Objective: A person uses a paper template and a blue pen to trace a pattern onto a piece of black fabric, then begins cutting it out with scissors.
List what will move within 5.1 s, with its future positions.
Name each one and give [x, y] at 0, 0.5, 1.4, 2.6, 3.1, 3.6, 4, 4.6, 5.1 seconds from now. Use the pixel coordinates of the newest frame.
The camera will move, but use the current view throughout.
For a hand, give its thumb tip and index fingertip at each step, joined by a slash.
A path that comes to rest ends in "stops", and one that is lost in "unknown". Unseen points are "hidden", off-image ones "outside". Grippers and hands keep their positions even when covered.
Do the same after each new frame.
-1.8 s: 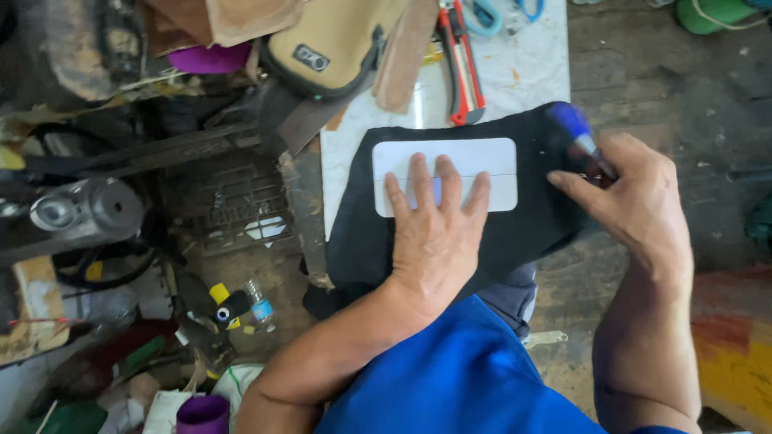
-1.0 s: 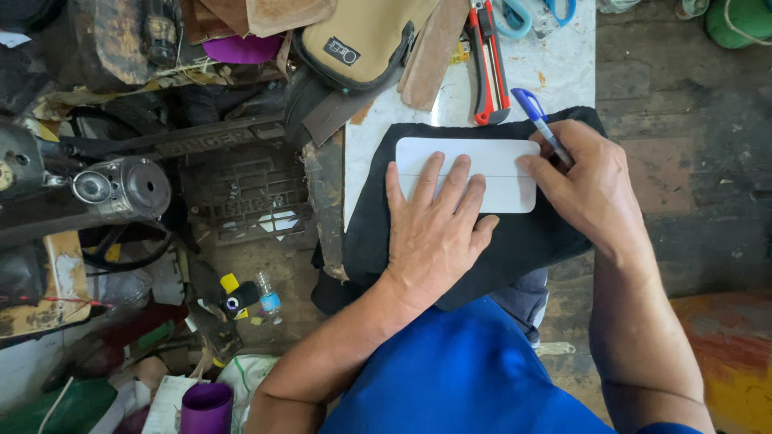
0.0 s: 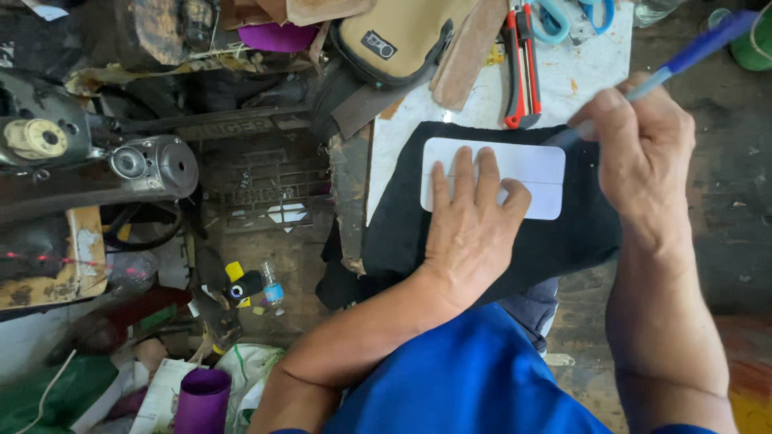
blue ballpoint pen: [651, 82] [462, 149] [452, 143] [452, 155] [472, 103] [489, 103] [474, 106] [460, 155] [482, 110]
left hand: [500, 216]/[507, 194] [509, 218]/[514, 179] [508, 217]/[513, 181] [504, 216]/[507, 185] [508, 215]/[511, 190] [509, 216]/[510, 188] [508, 218]/[510, 191] [505, 214]/[508, 180] [507, 217]/[512, 192]
right hand: [600, 106]/[575, 135] [433, 184]/[458, 197] [425, 180]/[445, 182] [421, 192]/[427, 191] [442, 135]/[456, 151] [449, 134]/[450, 135] [441, 135]/[445, 142] [429, 190]/[424, 185] [450, 144]/[444, 144]

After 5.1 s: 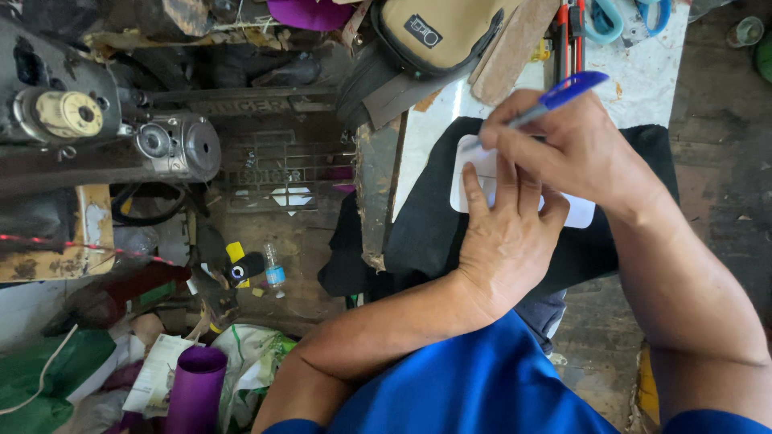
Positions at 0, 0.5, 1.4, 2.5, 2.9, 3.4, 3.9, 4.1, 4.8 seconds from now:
blue ballpoint pen: [534, 112] [505, 162] [507, 140] [563, 118] [533, 112] [670, 128] [483, 109] [481, 109] [503, 148]
left hand: [539, 224]/[548, 198] [533, 221]/[538, 190] [540, 223]/[552, 189] [540, 220]/[554, 190] [535, 211]/[547, 191] [538, 216]/[558, 177] [534, 218]/[548, 181] [533, 217]/[550, 178] [536, 220]/[539, 168]
right hand: [496, 145]/[487, 145] [468, 201]/[463, 195] [474, 170]/[472, 169] [517, 133]/[518, 139] [495, 131]/[495, 135] [611, 148]/[613, 152] [473, 127]/[503, 135] [462, 131]/[484, 135] [463, 163]/[464, 157]

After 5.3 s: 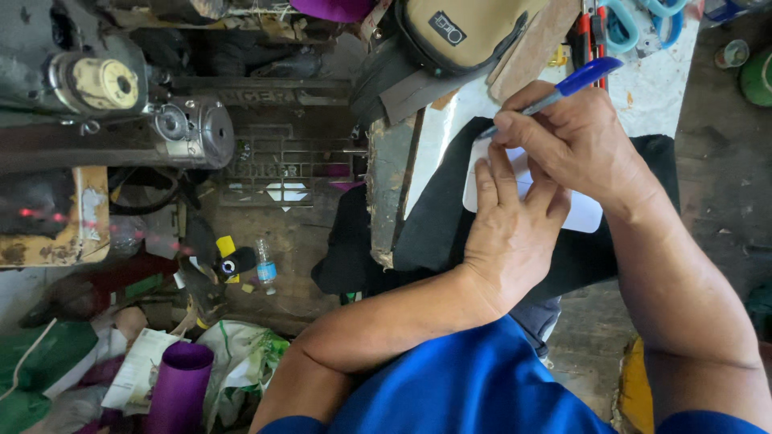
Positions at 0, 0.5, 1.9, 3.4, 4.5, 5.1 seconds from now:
blue ballpoint pen: [550, 98] [581, 114] [531, 109] [531, 142] [618, 130] [548, 109]
right hand: [503, 125]/[505, 134] [534, 128]/[531, 134] [503, 127]/[516, 134] [493, 163]/[492, 158] [575, 139]/[574, 147] [532, 130]/[559, 142]

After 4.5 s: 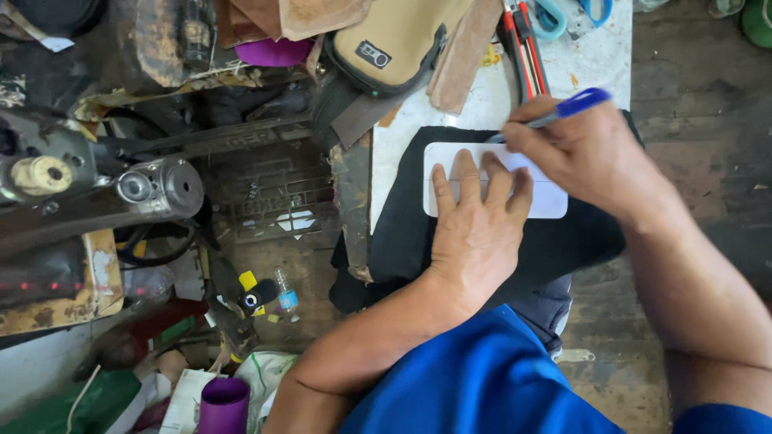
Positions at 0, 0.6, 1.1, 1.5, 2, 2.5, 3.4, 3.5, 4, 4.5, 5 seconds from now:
blue ballpoint pen: [548, 118] [478, 110] [627, 109] [599, 104] [580, 105] [618, 113] [610, 115] [613, 116] [628, 113] [650, 133] [636, 142]
left hand: [513, 221]/[524, 180] [510, 218]/[523, 186] [519, 212]/[527, 173] [526, 222]/[552, 180] [534, 215]/[554, 180] [526, 223]/[559, 182] [528, 219]/[557, 184] [527, 219]/[557, 184] [527, 221]/[559, 183] [530, 212]/[563, 184] [525, 217]/[561, 197]
right hand: [509, 134]/[513, 141] [467, 132]/[495, 139] [581, 133]/[586, 159] [570, 124]/[612, 155] [550, 128]/[598, 157] [582, 131]/[586, 159] [576, 133]/[586, 155] [579, 133]/[589, 164] [586, 131]/[577, 159] [607, 144]/[595, 173] [597, 153]/[597, 184]

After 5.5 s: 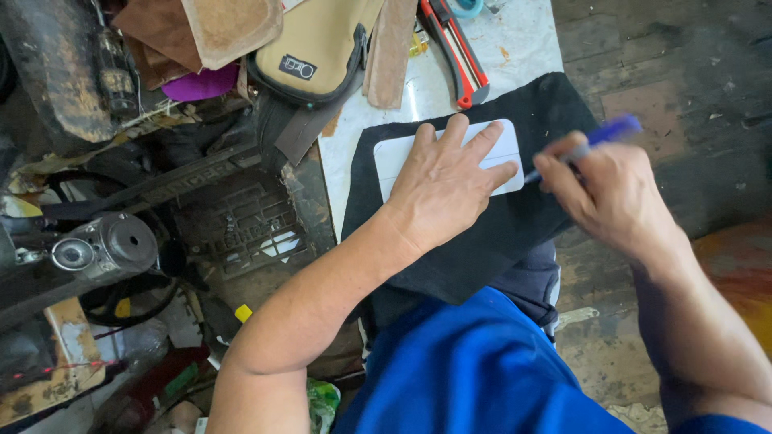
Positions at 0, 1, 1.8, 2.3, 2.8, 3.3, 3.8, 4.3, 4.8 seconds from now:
blue ballpoint pen: [581, 149] [588, 159] [571, 87] [531, 72] [545, 77] [581, 117] [594, 171] [565, 192] [584, 126]
left hand: [485, 193]/[505, 178] [486, 193]/[504, 177] [489, 197]/[515, 170] [492, 200]/[516, 171] [494, 198]/[518, 169] [485, 190]/[512, 173] [487, 190]/[502, 178] [488, 186]/[497, 180] [483, 186]/[504, 177]
right hand: [543, 165]/[551, 181] [545, 170]/[552, 170] [531, 109]/[538, 122] [504, 92]/[529, 115] [505, 100]/[516, 124] [538, 125]/[541, 136] [548, 178]/[548, 184] [530, 195]/[535, 200] [540, 143]/[545, 156]

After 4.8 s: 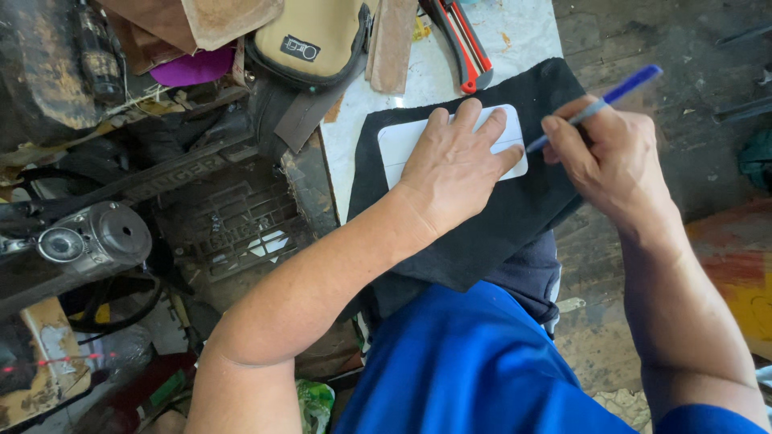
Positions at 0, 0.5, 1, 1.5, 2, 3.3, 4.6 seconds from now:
blue ballpoint pen: [594, 108] [586, 173] [580, 151] [530, 147] [441, 163] [594, 138] [439, 172]
left hand: [489, 172]/[509, 163] [491, 168]/[499, 169] [456, 173]/[475, 169] [426, 150]/[496, 155] [420, 157]/[485, 182] [434, 156]/[493, 157] [436, 152]/[493, 164]
right hand: [549, 126]/[553, 140] [545, 174]/[550, 180] [542, 166]/[550, 175] [500, 170]/[507, 185] [415, 191]/[424, 206] [542, 163]/[545, 168] [404, 175]/[402, 167]

